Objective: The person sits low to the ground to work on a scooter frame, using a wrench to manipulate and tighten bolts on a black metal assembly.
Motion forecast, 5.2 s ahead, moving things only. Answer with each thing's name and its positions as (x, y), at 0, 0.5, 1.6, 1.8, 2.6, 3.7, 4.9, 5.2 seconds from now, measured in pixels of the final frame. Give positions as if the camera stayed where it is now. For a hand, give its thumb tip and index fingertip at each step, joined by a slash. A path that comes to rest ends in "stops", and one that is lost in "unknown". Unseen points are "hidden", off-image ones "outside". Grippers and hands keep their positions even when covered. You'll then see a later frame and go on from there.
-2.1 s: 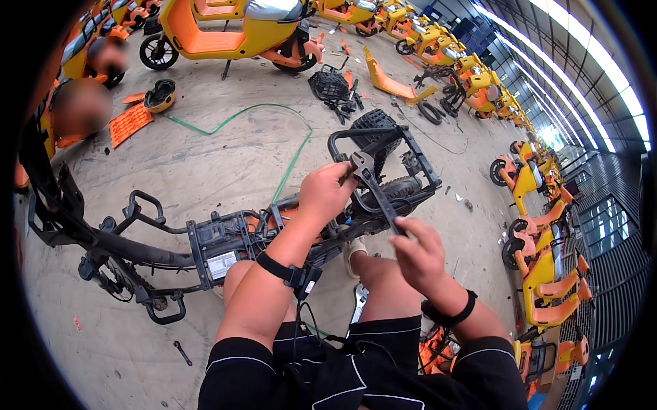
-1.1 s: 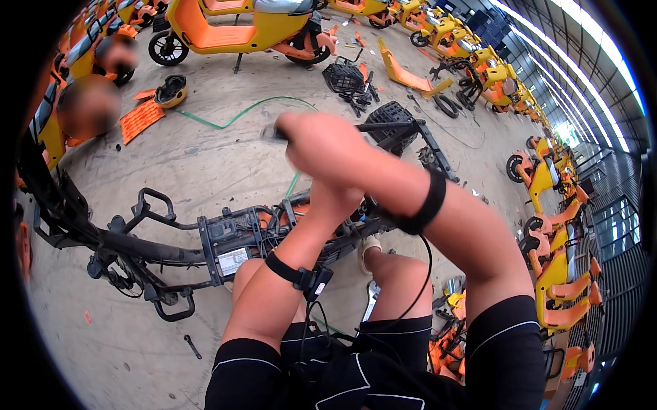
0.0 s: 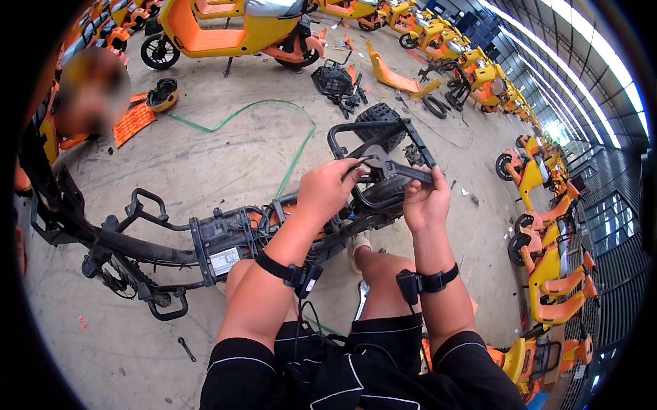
black adjustable wrench: (398, 169) (401, 160) (377, 139) (374, 131) (373, 133) (363, 132) (281, 147) (322, 180)
left hand: (360, 172)/(355, 164) (323, 144)/(328, 155) (302, 144)/(306, 162) (308, 145)/(313, 160) (345, 146)/(338, 139) (347, 148)/(341, 141) (345, 147)/(339, 145) (346, 156)/(345, 155)
right hand: (437, 169)/(427, 171) (431, 170)/(426, 170) (415, 142)/(406, 142) (410, 129)/(402, 132) (404, 126)/(396, 130) (378, 120)/(375, 119) (301, 151)/(298, 146) (315, 197)/(311, 182)

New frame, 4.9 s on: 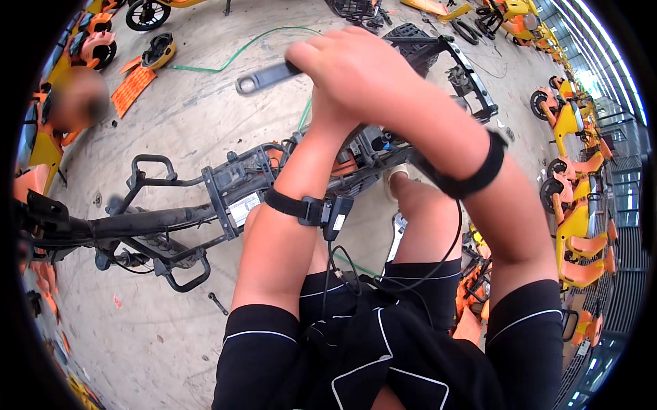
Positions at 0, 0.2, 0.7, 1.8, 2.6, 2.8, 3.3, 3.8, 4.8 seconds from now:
black adjustable wrench: (287, 71) (349, 108) (425, 86) (297, 21) (410, 95) (422, 85) (402, 50) (342, 45) (386, 23)
left hand: (374, 65)/(367, 63) (377, 75)/(375, 75) (377, 70)/(366, 63) (372, 80)/(363, 76) (376, 67)/(369, 60) (381, 66)/(371, 61) (374, 71)/(365, 65) (362, 71)/(354, 69) (368, 81)/(360, 66)
right hand: (315, 72)/(311, 66) (340, 132)/(334, 112) (453, 125)/(459, 107) (329, 41)/(319, 19) (417, 140)/(419, 126) (450, 131)/(453, 114) (428, 45)/(421, 38) (340, 14)/outside (380, 20)/(382, 25)

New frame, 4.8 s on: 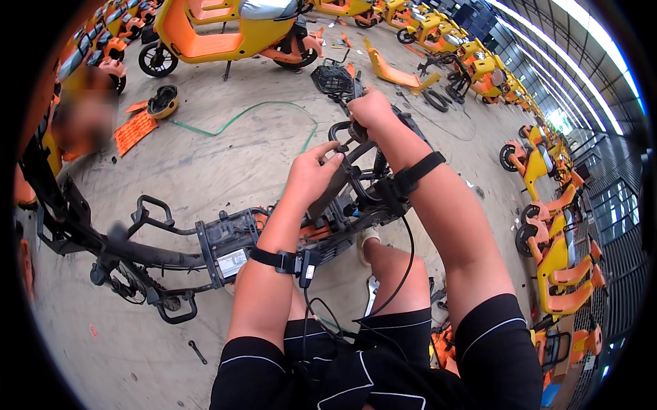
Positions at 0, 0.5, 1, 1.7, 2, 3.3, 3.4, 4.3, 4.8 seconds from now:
black adjustable wrench: (357, 108) (348, 115) (349, 113) (307, 175) (363, 171) (356, 120) (338, 106) (353, 167) (378, 138)
right hand: (353, 105)/(354, 109) (344, 102)/(351, 102) (343, 104)/(352, 89) (321, 166)/(311, 157) (367, 200)/(364, 184) (350, 108)/(351, 115) (335, 115)/(339, 117) (347, 190)/(355, 176) (408, 135)/(410, 133)

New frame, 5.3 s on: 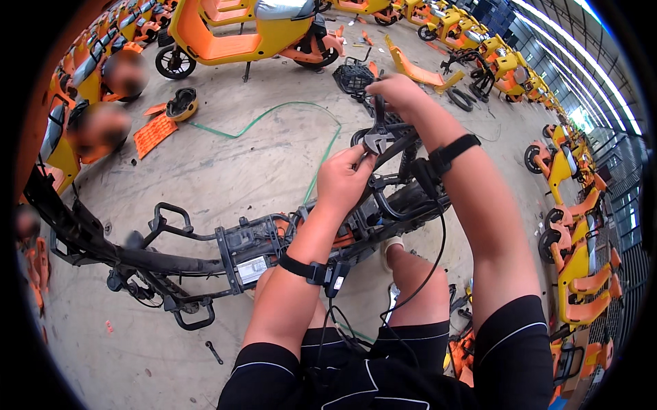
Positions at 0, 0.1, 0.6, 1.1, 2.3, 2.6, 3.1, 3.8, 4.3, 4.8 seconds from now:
black adjustable wrench: (379, 116) (373, 116) (285, 156) (400, 168) (425, 155) (417, 151) (413, 163) stops
left hand: (373, 158)/(369, 148) (373, 158)/(370, 149) (369, 153)/(362, 141) (370, 157)/(364, 149) (355, 158)/(352, 152) (355, 160)/(348, 153) (349, 157)/(341, 152) (350, 154)/(343, 153) (348, 153)/(337, 152) (342, 152)/(331, 153)
right hand: (367, 90)/(370, 90) (350, 93)/(356, 89) (308, 155)/(305, 147) (425, 208)/(427, 197) (442, 187)/(442, 182) (435, 185)/(435, 181) (427, 188)/(434, 182) (424, 187)/(431, 180) stops

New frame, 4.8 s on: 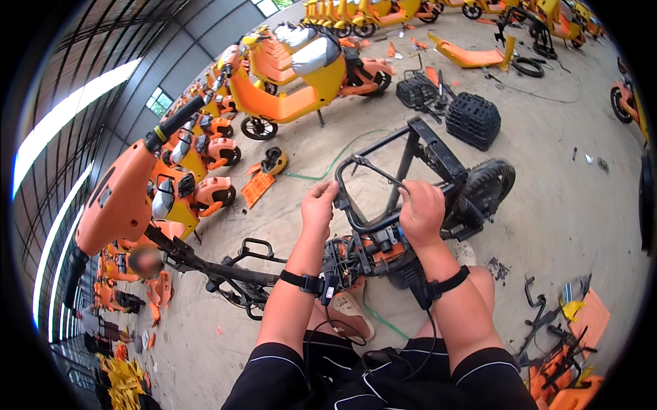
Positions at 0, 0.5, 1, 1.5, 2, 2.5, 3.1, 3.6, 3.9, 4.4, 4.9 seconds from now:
black adjustable wrench: (380, 172) (382, 173) (383, 174) (382, 173) (383, 174) (386, 176) (398, 173) (398, 170) (397, 170) (400, 174) (402, 176)
left hand: (335, 182)/(335, 183) (330, 183)/(335, 184) (331, 184)/(335, 182) (333, 185)/(331, 182) (334, 181)/(334, 181) (337, 179)/(337, 181) (350, 174)/(349, 178) (344, 173)/(345, 180) stops
right hand: (405, 191)/(406, 182) (405, 191)/(407, 183) (406, 191)/(407, 183) (406, 190)/(407, 184) (406, 191)/(407, 184) (406, 191)/(408, 185) (422, 183)/(421, 177) (422, 178)/(422, 173) (420, 180)/(420, 175) stops

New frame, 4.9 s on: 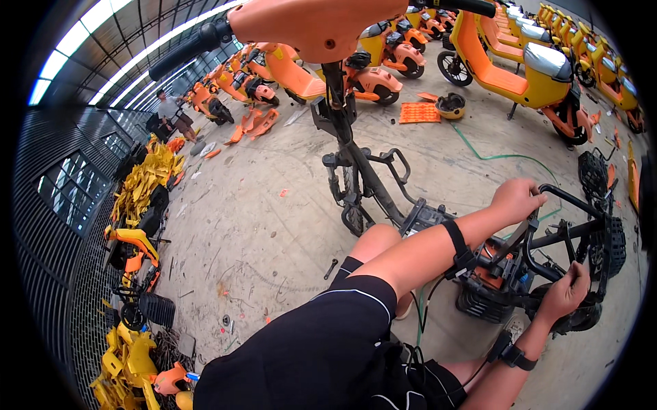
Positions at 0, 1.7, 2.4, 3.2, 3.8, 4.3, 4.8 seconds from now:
black adjustable wrench: (570, 247) (579, 259) (454, 255) (454, 229) (447, 229) (461, 245) (465, 245)
left hand: (544, 200)/(533, 199) (468, 270)/(463, 278) (473, 254)/(475, 268) (456, 213)/(461, 227) (451, 217)/(457, 228) (464, 231)/(469, 245) (467, 229)/(472, 243)
right hand: (575, 267)/(576, 263) (576, 272)/(580, 271) (483, 274)/(479, 270) (497, 334)/(491, 337) (502, 331)/(503, 334) (501, 319)/(502, 320) (497, 330)/(498, 332)

